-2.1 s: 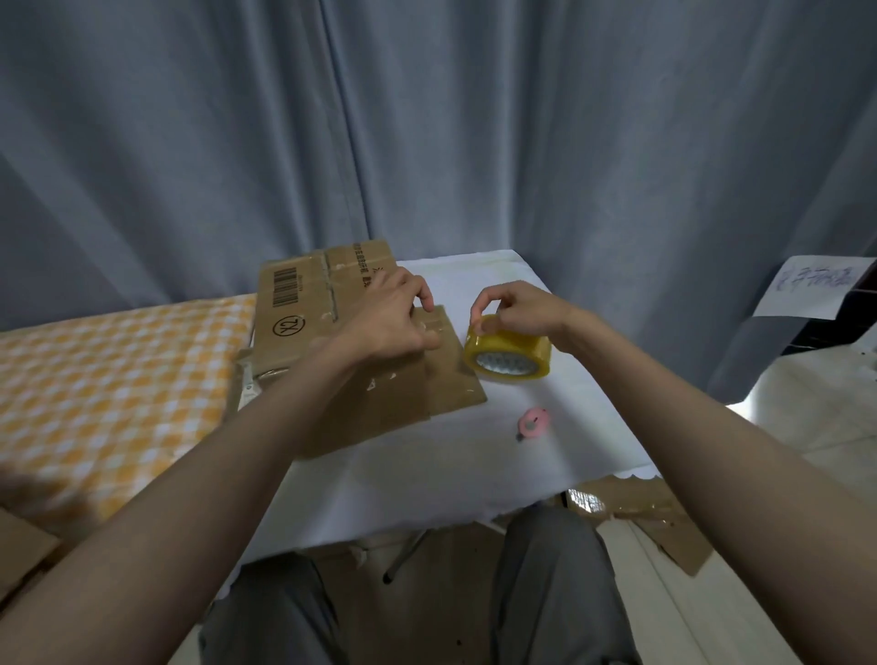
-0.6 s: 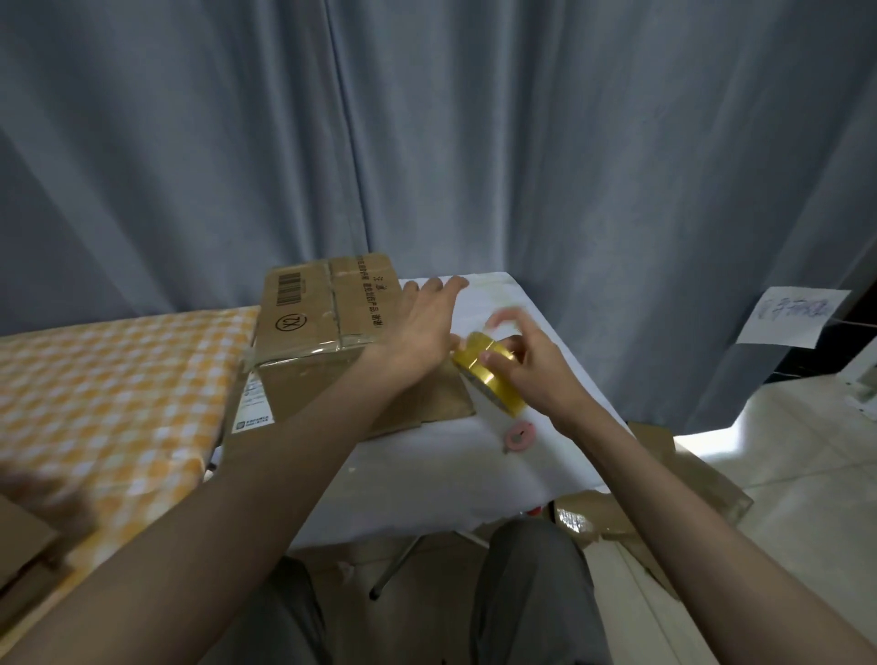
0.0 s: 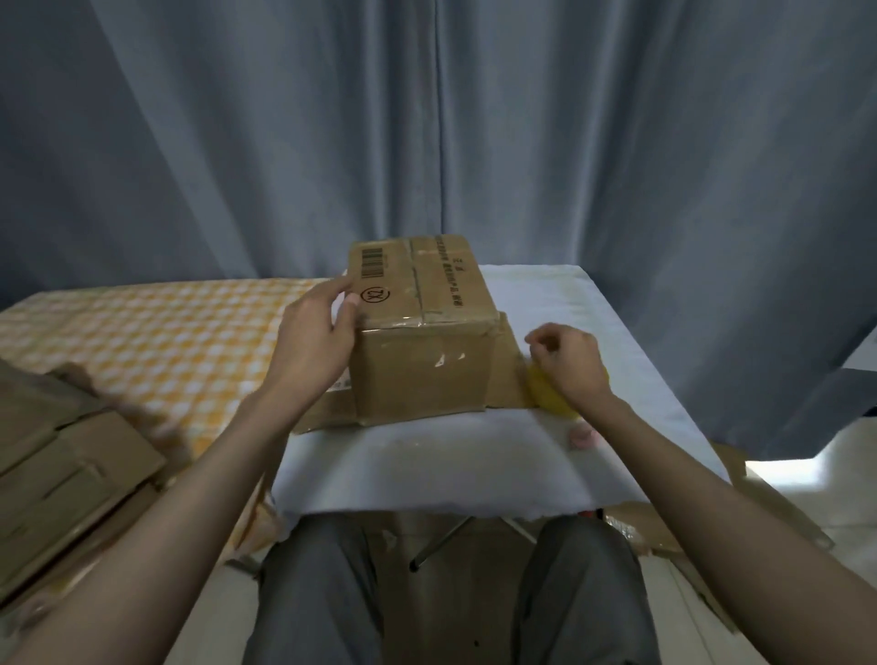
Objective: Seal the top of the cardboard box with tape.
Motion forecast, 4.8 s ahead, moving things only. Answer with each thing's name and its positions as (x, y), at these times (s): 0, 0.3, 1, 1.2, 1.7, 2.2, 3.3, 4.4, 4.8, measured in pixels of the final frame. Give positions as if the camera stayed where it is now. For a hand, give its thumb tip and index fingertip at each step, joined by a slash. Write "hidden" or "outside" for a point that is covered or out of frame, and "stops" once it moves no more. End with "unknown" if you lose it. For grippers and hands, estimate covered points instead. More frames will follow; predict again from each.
large printed cardboard box: (422, 326) (419, 327) (420, 332) (420, 332) (421, 330) (420, 330) (423, 327) (417, 259) (433, 304)
left hand: (350, 292)/(359, 276) (349, 310)/(331, 288) (395, 336)/(393, 304) (392, 331)/(397, 305) (440, 333)/(418, 287) (403, 326)/(412, 294) (447, 329)/(416, 285) (312, 214)/(368, 261) (353, 301)/(333, 279)
right hand: (539, 345)/(529, 345) (494, 303)/(485, 306) (477, 334)/(491, 324) (477, 331)/(491, 327) (482, 338)/(487, 329) (491, 336)/(493, 333) (478, 292)/(489, 297) (520, 213)/(485, 257) (500, 286)/(491, 263)

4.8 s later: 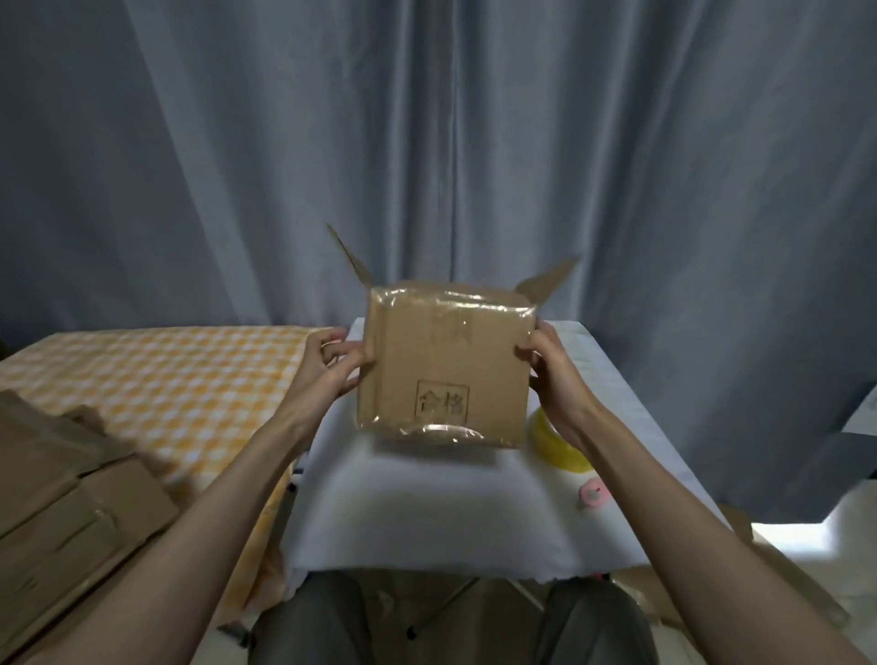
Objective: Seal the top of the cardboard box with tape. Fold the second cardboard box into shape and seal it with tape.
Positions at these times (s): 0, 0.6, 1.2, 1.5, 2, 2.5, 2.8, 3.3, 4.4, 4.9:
large printed cardboard box: (447, 359) (452, 389) (452, 379) (492, 314) (568, 316) (564, 315) (552, 327) stops
narrow cardboard box: (71, 500) (71, 500) (71, 500) (71, 500) (71, 500) (71, 500) (71, 500) (71, 500) (43, 437) (394, 445)
left hand: (376, 358)/(355, 335) (431, 370)/(400, 331) (417, 340)/(399, 320) (459, 269)/(452, 259) (555, 276)/(535, 267) (515, 277)/(497, 286) (409, 308)/(393, 313) (71, 322)/(63, 324) outside (348, 413)/(343, 396)
right hand: (515, 348)/(504, 325) (502, 370)/(513, 361) (503, 356)/(513, 344) (538, 284)/(537, 282) (612, 295)/(611, 299) (582, 270)/(588, 260) (511, 306)/(516, 295) (256, 359)/(271, 349) (156, 338)/(198, 320) (447, 392)/(467, 381)

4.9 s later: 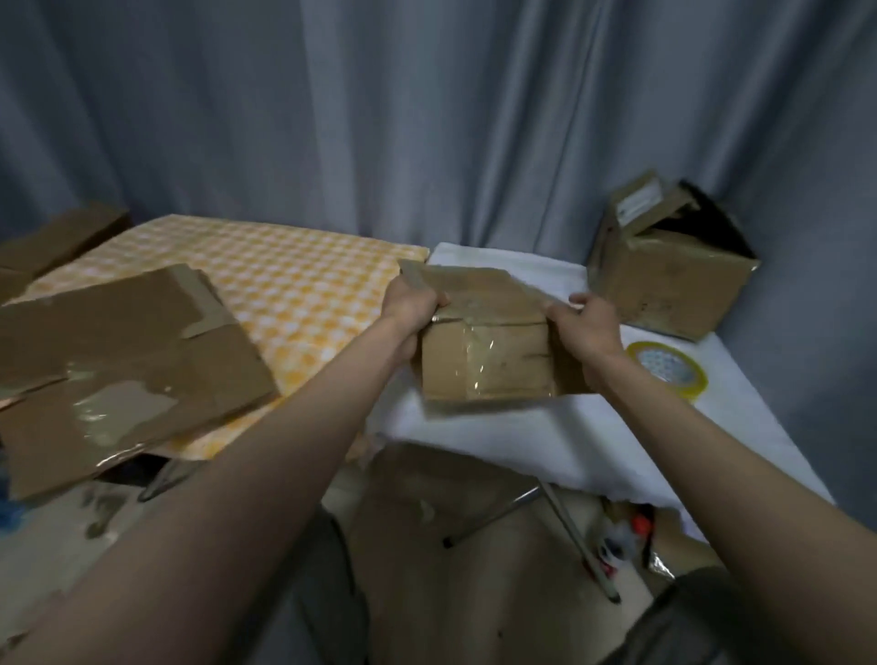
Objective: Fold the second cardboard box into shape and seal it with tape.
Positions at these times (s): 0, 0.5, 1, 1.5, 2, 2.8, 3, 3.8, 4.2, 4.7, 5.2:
narrow cardboard box: (491, 336) (496, 331) (548, 324) (524, 333) (495, 330) (489, 325) (490, 324) (482, 335) stops
left hand: (446, 303)/(444, 285) (477, 274)/(484, 284) (502, 290)/(472, 271) (476, 275)/(483, 280) (455, 282)/(447, 291) (448, 279)/(436, 264) (450, 273)/(459, 271) (487, 242)/(481, 249) (483, 245)/(478, 249) (453, 215)/(467, 229) (489, 269)/(476, 269)
right hand: (546, 300)/(565, 297) (510, 294)/(517, 316) (582, 266)/(587, 295) (607, 304)/(597, 302) (567, 302)/(568, 315) (558, 290)/(552, 308) (565, 291)/(555, 290) (512, 309)/(554, 287) (504, 294)/(539, 237) (506, 290)/(496, 273) (505, 293)/(509, 271)

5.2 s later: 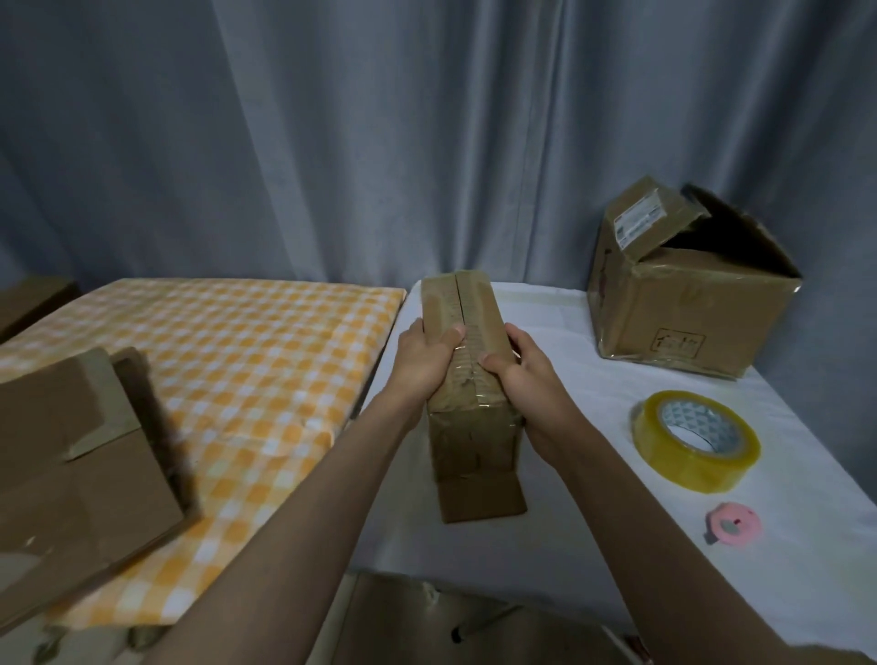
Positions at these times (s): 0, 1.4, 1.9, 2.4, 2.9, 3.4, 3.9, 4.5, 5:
yellow tape roll: (696, 439) (696, 439) (686, 424) (668, 372) (700, 369) (736, 298) (636, 325) (575, 344) (574, 337)
narrow cardboard box: (470, 388) (538, 428) (532, 425) (540, 426) (533, 430) stops
left hand: (460, 323)/(448, 321) (539, 377)/(539, 353) (571, 382)/(566, 383) (638, 338)/(656, 308) (657, 315)/(661, 316) (631, 191)/(645, 183) (516, 170)/(524, 170) (491, 233)/(499, 231) (479, 241)/(485, 234)
right hand: (482, 354)/(486, 323) (598, 387)/(583, 369) (722, 456)/(696, 425) (696, 407)/(685, 373) (722, 386)/(713, 355) (785, 230)/(790, 298) (631, 228)/(614, 280) (573, 267)/(563, 316) (597, 321)/(569, 330)

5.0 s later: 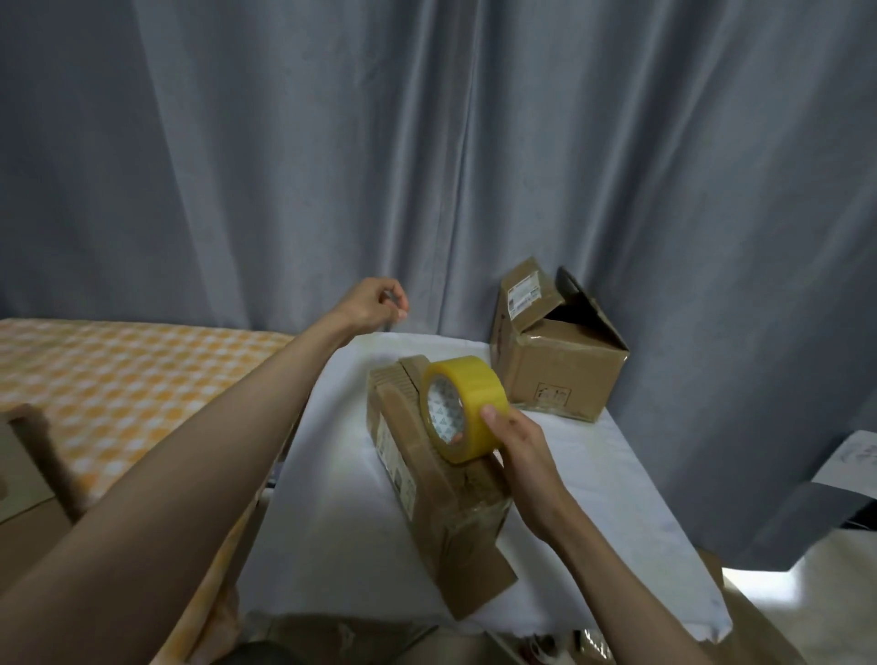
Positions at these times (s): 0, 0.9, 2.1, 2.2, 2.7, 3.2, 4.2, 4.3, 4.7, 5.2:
yellow tape roll: (463, 409) (450, 405) (453, 405) (452, 406) (461, 407) (454, 405) (504, 478) (510, 491) (536, 566) (531, 589)
left hand: (397, 315)/(402, 311) (388, 356)/(396, 353) (402, 353)/(410, 356) (409, 353)/(413, 353) (394, 362)/(416, 355) (389, 391)/(418, 371) (401, 392)/(417, 376) stops
right hand: (478, 400)/(461, 400) (476, 380)/(448, 397) (478, 381)/(449, 393) (478, 381)/(448, 392) (489, 394)/(464, 398) (481, 387)/(452, 407) (505, 408)/(501, 439) (508, 417)/(512, 448) (513, 472)/(534, 529) (514, 504)/(524, 550)

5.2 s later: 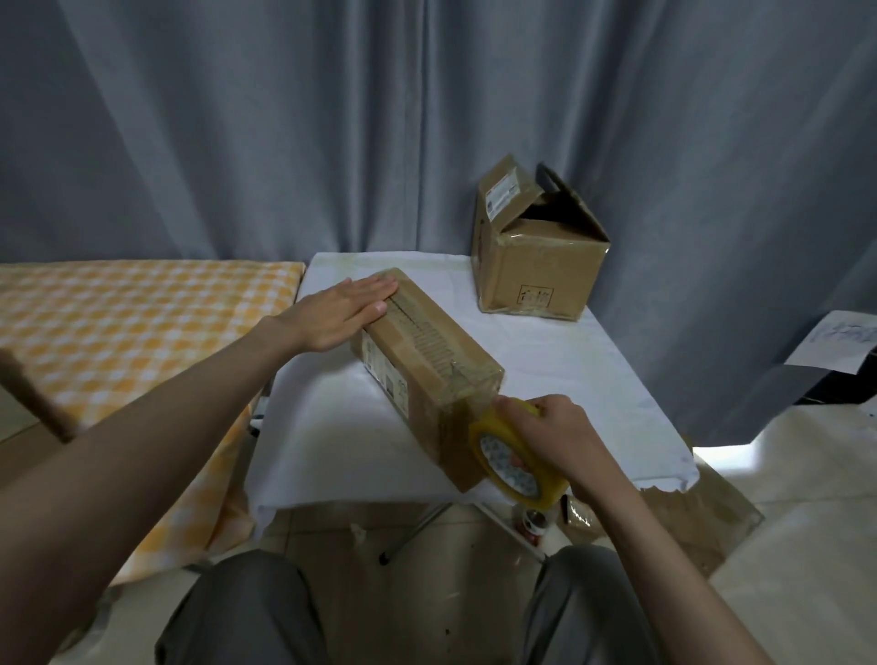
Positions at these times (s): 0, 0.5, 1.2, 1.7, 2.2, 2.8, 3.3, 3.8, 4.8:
yellow tape roll: (518, 454) (486, 436) (429, 389) stops
narrow cardboard box: (428, 367) (417, 346) (399, 299) (403, 306) stops
small pink box cutter: (566, 415) (566, 415) (566, 415) (559, 413) (464, 325) (436, 337) (432, 341) (479, 338) hidden
left hand: (381, 304)/(395, 281) (432, 338)/(424, 332) (423, 315)/(417, 290) (443, 351)/(413, 294) (443, 361)/(412, 295) (444, 361)/(414, 298) (443, 361)/(415, 298) (444, 360)/(413, 297) (417, 307)/(415, 302)
right hand: (500, 388)/(511, 427) (477, 372)/(481, 404) (426, 341)/(416, 367) (560, 429)/(545, 417) (458, 320)/(457, 314) (442, 334)/(431, 332) (436, 336)/(427, 332) (471, 335)/(472, 335) (421, 351)/(426, 352)

